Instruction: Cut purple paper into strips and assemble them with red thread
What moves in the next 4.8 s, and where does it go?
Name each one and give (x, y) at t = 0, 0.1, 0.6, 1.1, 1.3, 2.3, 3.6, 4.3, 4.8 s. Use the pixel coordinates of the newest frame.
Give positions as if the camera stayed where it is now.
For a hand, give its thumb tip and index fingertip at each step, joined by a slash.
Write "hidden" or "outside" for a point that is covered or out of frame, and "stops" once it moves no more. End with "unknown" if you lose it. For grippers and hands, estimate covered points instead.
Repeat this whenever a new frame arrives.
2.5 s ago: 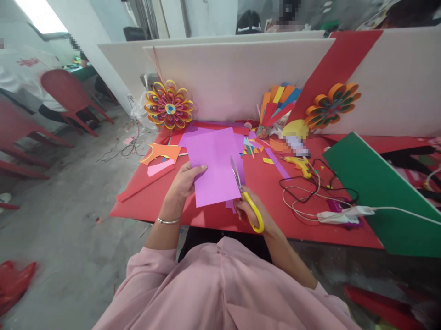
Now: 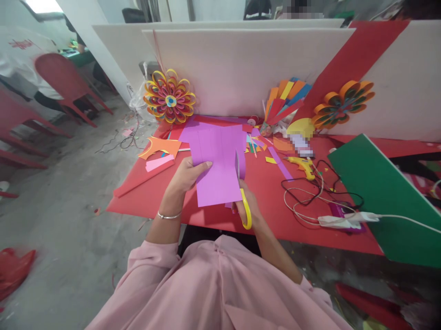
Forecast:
purple paper sheet: (217, 165) (217, 165) (216, 165) (216, 166) (216, 166) (218, 176) (218, 182) (218, 182) (219, 189)

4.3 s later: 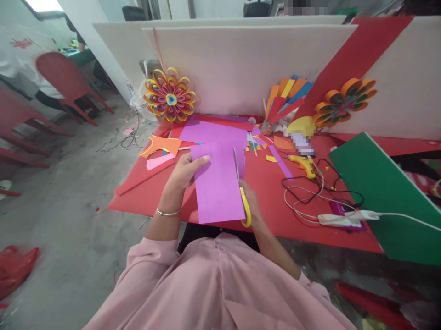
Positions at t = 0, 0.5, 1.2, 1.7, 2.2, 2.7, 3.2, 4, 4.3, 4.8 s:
purple paper sheet: (218, 180) (219, 187) (219, 187) (217, 182) (218, 161) (222, 158) (223, 158) (224, 154) (227, 148) (227, 149)
yellow-handled scissors: (241, 188) (242, 187) (240, 184) (238, 183) (235, 161) (246, 152) (248, 153) (246, 154) (252, 151) (242, 156)
left hand: (211, 157)/(209, 156) (212, 158)/(211, 161) (212, 159)/(211, 161) (211, 156)/(210, 158) (213, 142)/(211, 144) (217, 146)/(217, 149) (220, 146)/(220, 149) stops

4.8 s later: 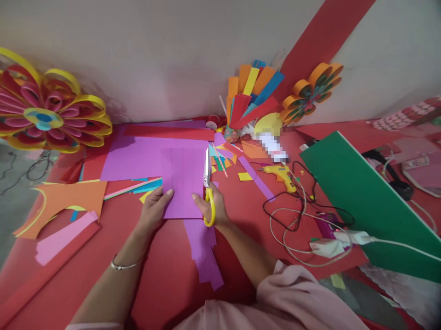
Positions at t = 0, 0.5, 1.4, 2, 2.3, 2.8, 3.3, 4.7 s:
purple paper sheet: (183, 183) (185, 178) (193, 163) (188, 162) (185, 163) (183, 165) (183, 165) (186, 162)
yellow-handled scissors: (208, 188) (208, 183) (219, 173) (217, 174) (216, 175) (216, 175) (214, 174) (211, 177)
left hand: (174, 190)/(175, 185) (177, 196)/(175, 186) (194, 189)/(190, 187) (194, 190)/(186, 185) (194, 192)/(186, 186) (197, 194)/(192, 191) (196, 193)/(192, 192) (192, 191)/(186, 188)
right hand: (193, 196)/(199, 195) (196, 188)/(202, 190) (207, 180)/(208, 174) (203, 181)/(208, 173) (202, 182)/(205, 175) (202, 183)/(205, 175) (200, 183)/(204, 175) (196, 190)/(205, 186)

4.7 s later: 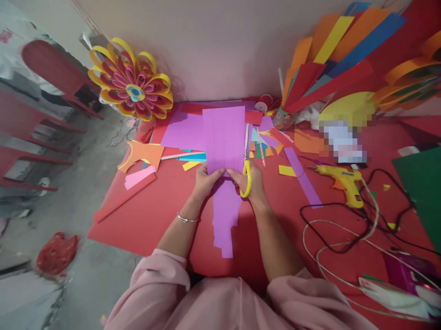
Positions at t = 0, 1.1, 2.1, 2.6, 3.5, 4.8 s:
yellow-handled scissors: (246, 161) (246, 162) (247, 162) (250, 161) stops
left hand: (225, 169)/(220, 166) (223, 171)/(223, 173) (225, 171)/(224, 174) (221, 168)/(220, 171) (205, 157)/(205, 160) (222, 165)/(219, 166)

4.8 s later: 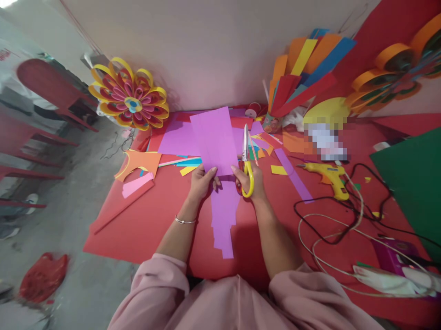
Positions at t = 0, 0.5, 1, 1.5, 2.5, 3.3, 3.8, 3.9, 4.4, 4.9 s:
purple paper sheet: (215, 142) (215, 142) (213, 143) (217, 145) (213, 144) (213, 143) (196, 146) (201, 150) (196, 146) (169, 124)
yellow-handled scissors: (246, 162) (245, 162) (246, 162) (245, 162) (245, 162) (246, 161) (243, 170) (240, 172) (243, 175) (241, 193)
left hand: (217, 168)/(215, 169) (216, 167)/(214, 169) (217, 169)/(214, 171) (218, 169)/(216, 171) (217, 167)/(215, 170) (217, 168)/(217, 170) (205, 167)/(203, 169) (207, 170)/(206, 172) (200, 168)/(201, 173) (184, 161)/(184, 161)
right hand: (231, 167)/(235, 157) (230, 168)/(235, 155) (230, 168)/(237, 155) (229, 168)/(236, 156) (228, 168)/(233, 158) (229, 167)/(236, 156) (224, 173)/(233, 165) (222, 175)/(231, 166) (228, 178)/(234, 169) (225, 198)/(235, 182)

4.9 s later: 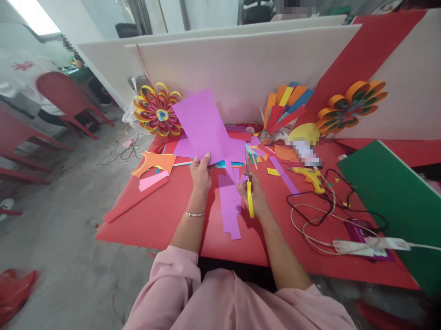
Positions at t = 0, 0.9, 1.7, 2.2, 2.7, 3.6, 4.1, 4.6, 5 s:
purple paper sheet: (203, 126) (209, 109) (213, 107) stops
yellow-handled scissors: (249, 182) (231, 161) stops
left hand: (211, 152)/(207, 156) (212, 130)/(206, 133) (214, 131)/(210, 132) stops
right hand: (238, 183)/(242, 175) (223, 162)/(221, 156) (225, 161)/(221, 152) (226, 161)/(221, 151) unknown

